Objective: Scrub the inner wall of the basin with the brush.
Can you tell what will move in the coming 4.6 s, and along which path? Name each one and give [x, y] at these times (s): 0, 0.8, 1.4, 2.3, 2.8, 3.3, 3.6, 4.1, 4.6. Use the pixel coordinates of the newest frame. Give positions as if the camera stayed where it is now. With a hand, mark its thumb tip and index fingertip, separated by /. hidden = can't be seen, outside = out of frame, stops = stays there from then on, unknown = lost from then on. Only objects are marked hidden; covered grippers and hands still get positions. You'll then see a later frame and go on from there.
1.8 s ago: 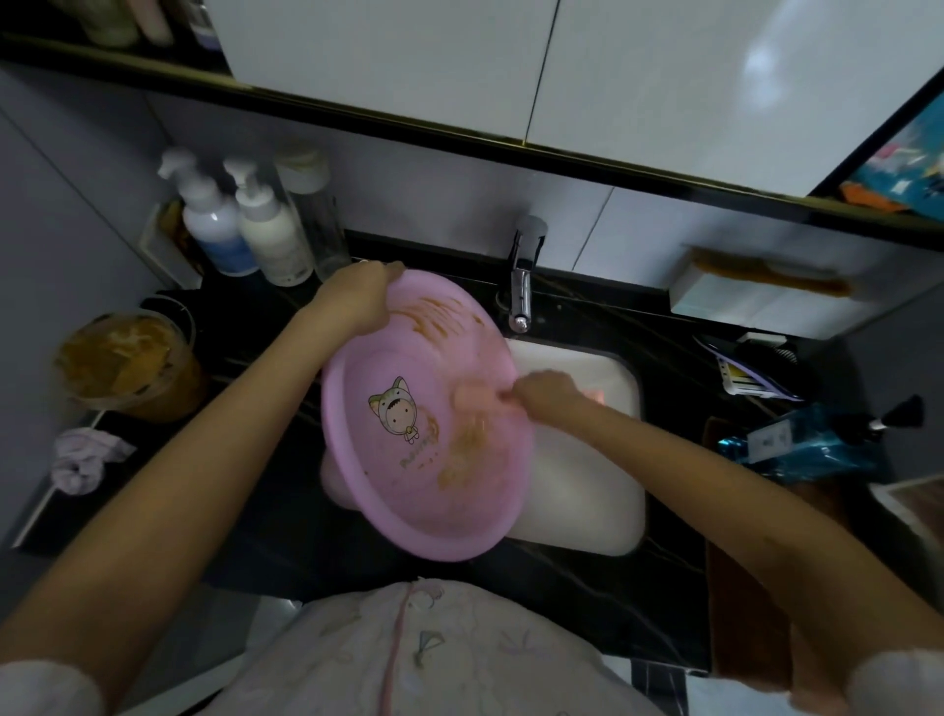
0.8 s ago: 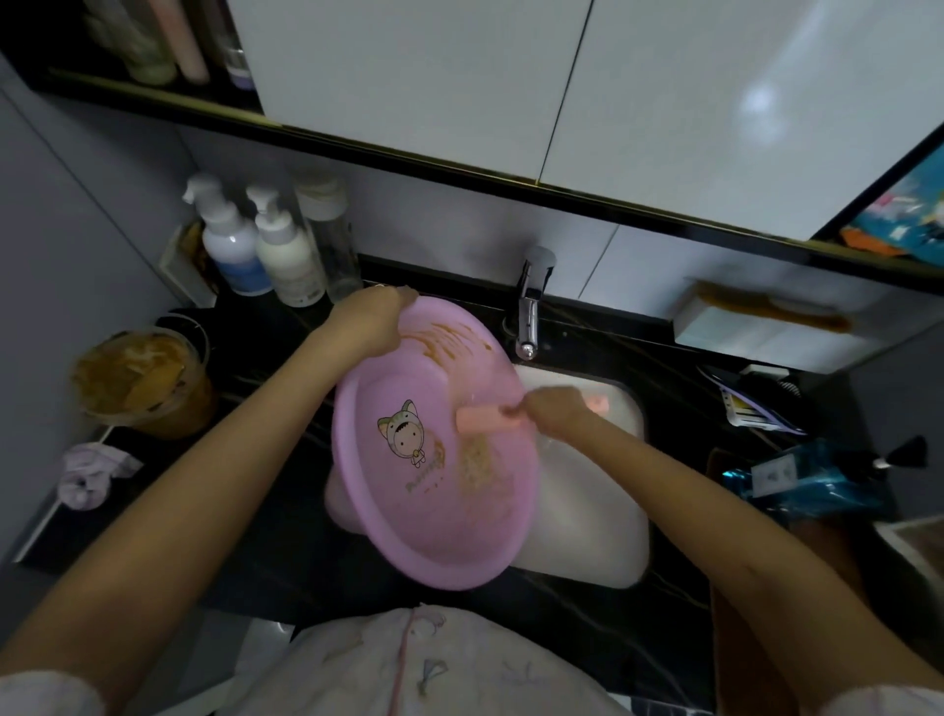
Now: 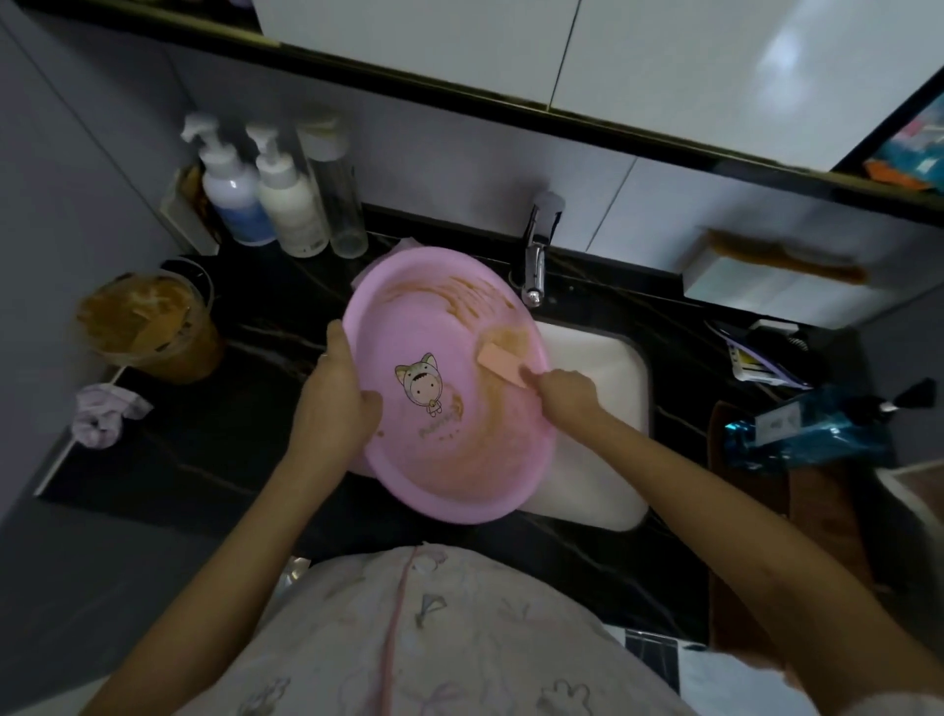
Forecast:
peach scrub brush: [533, 382] [471, 442] [423, 432] [460, 353] [542, 446] [558, 460] [548, 458] [544, 464] [518, 447]
left hand: [368, 389]/[355, 329] [373, 382]/[360, 319] [373, 380]/[360, 320] [385, 373]/[380, 305] [370, 362]/[362, 296] [366, 364]/[356, 299] stops
right hand: [533, 388]/[528, 367] [471, 448]/[471, 454] [418, 423]/[421, 435] [463, 362]/[446, 327] [563, 451]/[536, 445] [581, 464]/[542, 456] [548, 458]/[527, 449] [525, 466]/[531, 473] [499, 447]/[522, 468]

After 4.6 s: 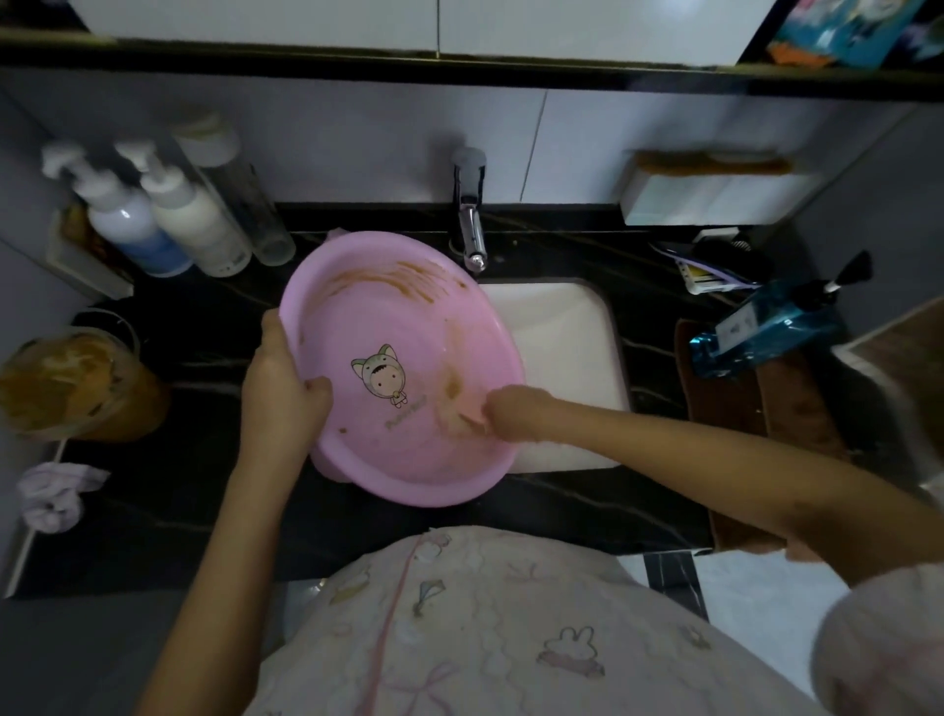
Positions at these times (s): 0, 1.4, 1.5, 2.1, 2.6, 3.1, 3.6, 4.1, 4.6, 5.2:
peach scrub brush: [499, 413] [444, 448] [408, 458] [493, 415] [519, 332] [509, 325] [519, 311] [499, 303] [508, 356] [488, 287]
left hand: [316, 375]/[291, 310] [325, 372]/[308, 303] [324, 371]/[307, 302] [298, 299]/[300, 265] [333, 279]/[337, 239] [332, 275]/[344, 238] [333, 281]/[339, 244] [334, 303]/[292, 260] [316, 330]/[302, 267] [309, 276]/[315, 237]
right hand: [479, 419]/[507, 432] [422, 443]/[432, 451] [382, 445]/[397, 457] [489, 416]/[482, 410] [516, 340]/[510, 346] [501, 332]/[499, 337] [491, 313]/[505, 322] [472, 312]/[492, 317] [489, 367]/[499, 366] [469, 299]/[458, 280]

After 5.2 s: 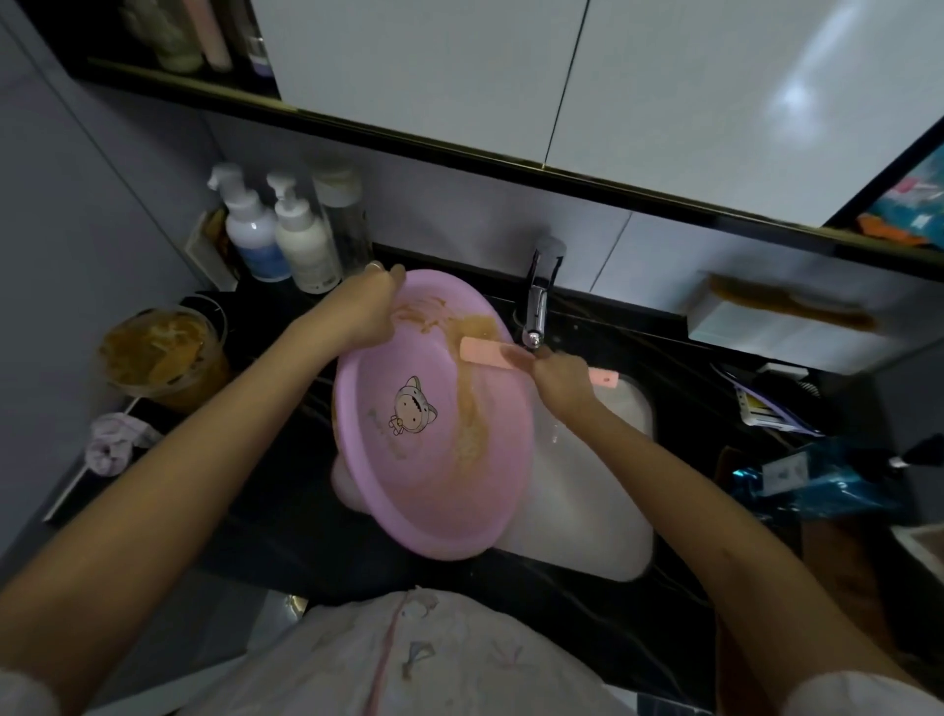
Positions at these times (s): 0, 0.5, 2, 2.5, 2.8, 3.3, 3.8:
peach scrub brush: [537, 363] [528, 404] [527, 365] [545, 424] [538, 436] [503, 520] [540, 421]
left hand: [381, 316]/[396, 284] [381, 317]/[398, 282] [379, 319]/[396, 287] [380, 327]/[391, 294] [375, 328]/[385, 288] [369, 332]/[381, 301] [378, 332]/[391, 301]
right hand: [516, 370]/[511, 349] [499, 398]/[515, 405] [502, 370]/[501, 364] [530, 422]/[542, 436] [513, 429]/[524, 431] [507, 516]/[473, 508] [527, 424]/[511, 403]

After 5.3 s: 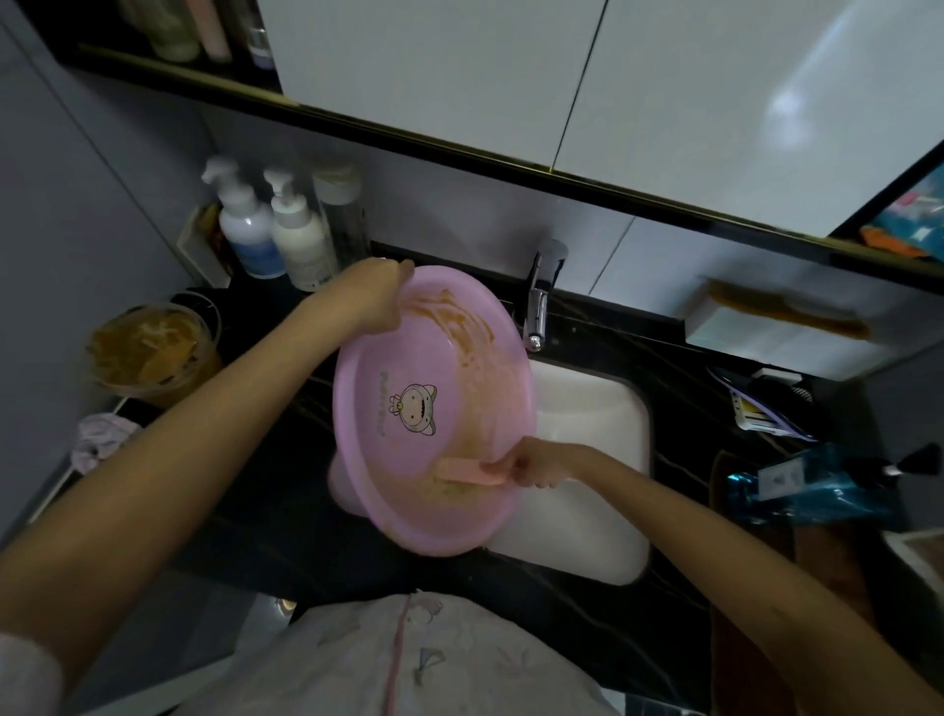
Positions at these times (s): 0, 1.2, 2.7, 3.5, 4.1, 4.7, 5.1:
pink plastic basin: [435, 410] [437, 408] [434, 406] [415, 416] [418, 411] [422, 410] [426, 409]
peach scrub brush: [506, 472] [536, 354] [538, 398] [553, 433] [512, 531] [497, 546] [448, 555]
left hand: [390, 303]/[402, 277] [389, 304]/[404, 273] [381, 307]/[396, 279] [329, 337]/[337, 300] [333, 335]/[340, 302] [339, 335]/[343, 304] [349, 329]/[353, 305]
right hand: [514, 476]/[490, 476] [538, 363]/[518, 333] [531, 399]/[508, 377] [558, 440]/[525, 411] [512, 533]/[487, 510] [492, 544]/[472, 522] [438, 556]/[417, 533]

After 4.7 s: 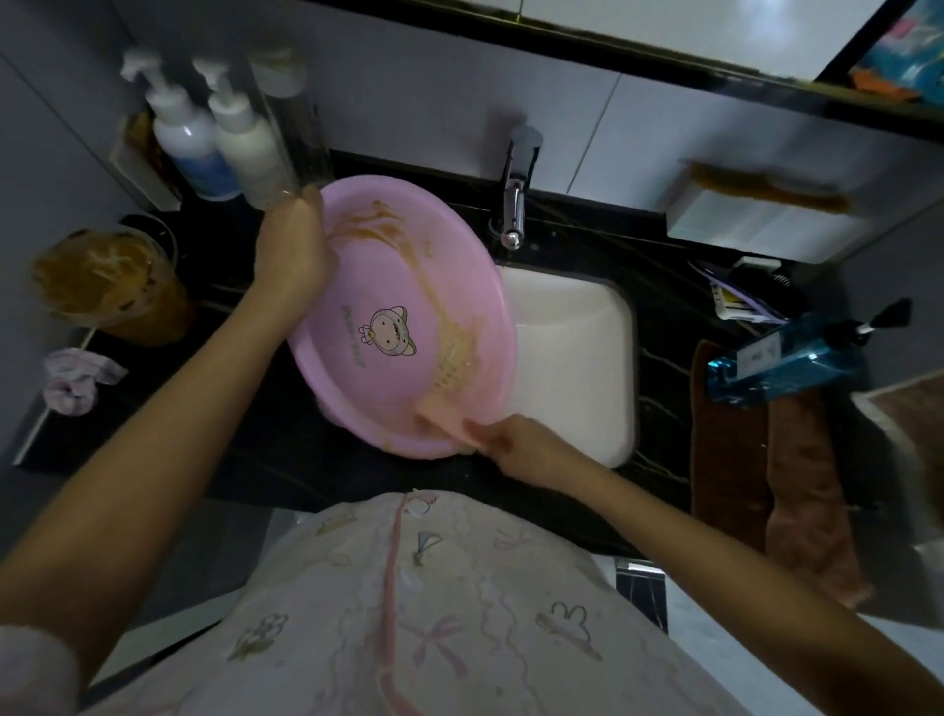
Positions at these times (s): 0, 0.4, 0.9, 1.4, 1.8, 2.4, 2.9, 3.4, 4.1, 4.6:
pink plastic basin: [404, 317] [409, 316] [409, 320] [405, 322] [405, 324] [409, 332] [429, 330] [454, 345] [427, 339] [436, 335]
peach scrub brush: [490, 443] [443, 452] [463, 465] [462, 453] [494, 414] [516, 368] [514, 261] [539, 327] [515, 381] [526, 316]
left hand: [307, 240]/[307, 207] [317, 232]/[318, 207] [312, 238]/[315, 211] [305, 243]/[307, 212] [310, 244]/[308, 214] [341, 227]/[341, 203] [385, 206]/[389, 179] [353, 349]/[332, 352] [345, 237]/[358, 200] [371, 216]/[396, 179]
right hand: [484, 441]/[464, 424] [433, 452]/[410, 435] [441, 446]/[441, 456] [440, 453]/[445, 466] [493, 410]/[465, 403] [494, 369]/[489, 376] [505, 262]/[486, 234] [521, 321]/[523, 322] [531, 386]/[496, 387] [496, 318]/[512, 323]

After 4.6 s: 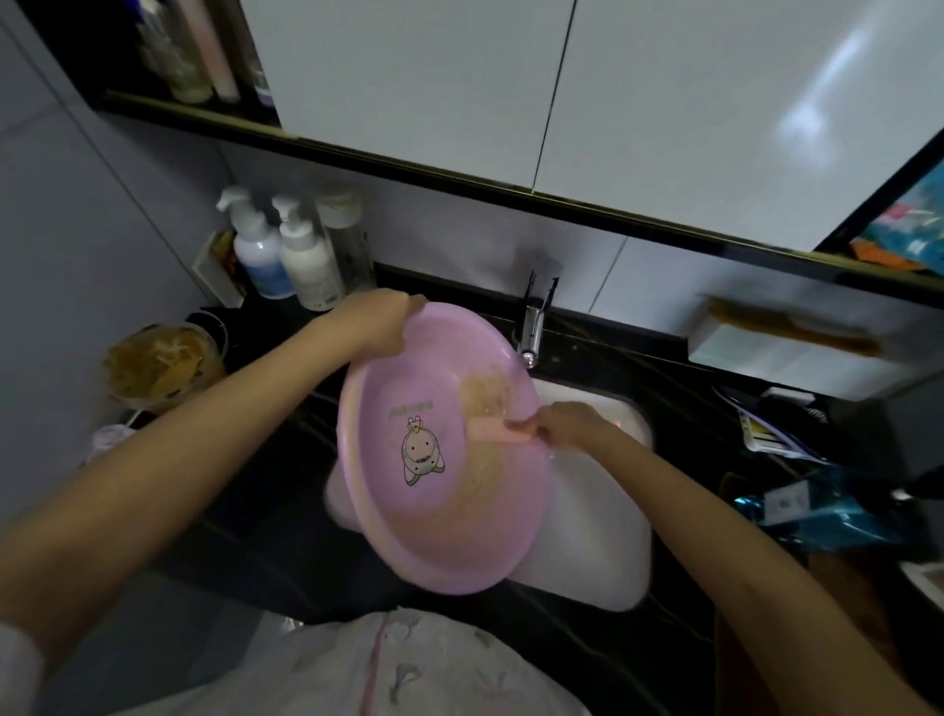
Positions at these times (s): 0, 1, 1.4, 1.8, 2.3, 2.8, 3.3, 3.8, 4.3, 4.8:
peach scrub brush: [540, 430] [544, 391] [541, 408] [538, 451] [549, 387] [552, 389] [519, 578] [548, 539] [425, 449] [433, 441]
left hand: [394, 334]/[423, 302] [397, 332]/[424, 306] [401, 331]/[430, 305] [399, 331]/[425, 310] [403, 331]/[432, 309] [405, 332]/[434, 309] [398, 331]/[431, 300] [394, 337]/[429, 305] [399, 357]/[433, 323] [392, 362]/[415, 336]
right hand: [508, 431]/[526, 435] [528, 401]/[516, 377] [518, 413]/[525, 403] [535, 454]/[525, 458] [548, 392]/[517, 383] [550, 392]/[520, 372] [508, 571]/[474, 559] [543, 537]/[523, 507] [420, 448]/[429, 414] [427, 439]/[438, 410]

